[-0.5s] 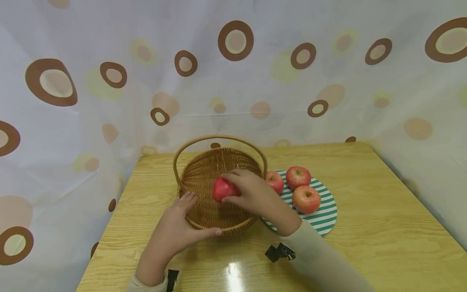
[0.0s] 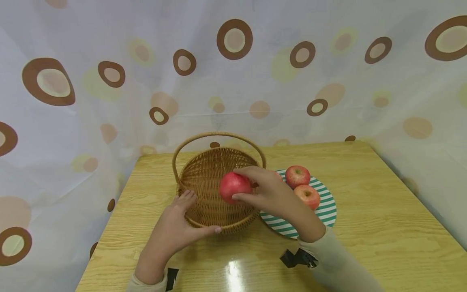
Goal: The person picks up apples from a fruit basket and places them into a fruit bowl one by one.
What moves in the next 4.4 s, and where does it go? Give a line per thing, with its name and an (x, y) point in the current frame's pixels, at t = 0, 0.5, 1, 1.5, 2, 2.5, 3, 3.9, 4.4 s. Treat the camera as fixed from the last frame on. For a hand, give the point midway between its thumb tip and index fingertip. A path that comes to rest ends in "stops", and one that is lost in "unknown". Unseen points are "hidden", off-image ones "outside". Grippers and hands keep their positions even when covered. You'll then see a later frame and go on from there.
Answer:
red apple: (236, 187) (257, 186) (276, 190) (282, 203) (279, 207) (278, 208) (278, 209) (279, 205) (279, 204)
right hand: (238, 184) (260, 181) (279, 185) (282, 197) (277, 201) (276, 202) (276, 200) (277, 196) (281, 195)

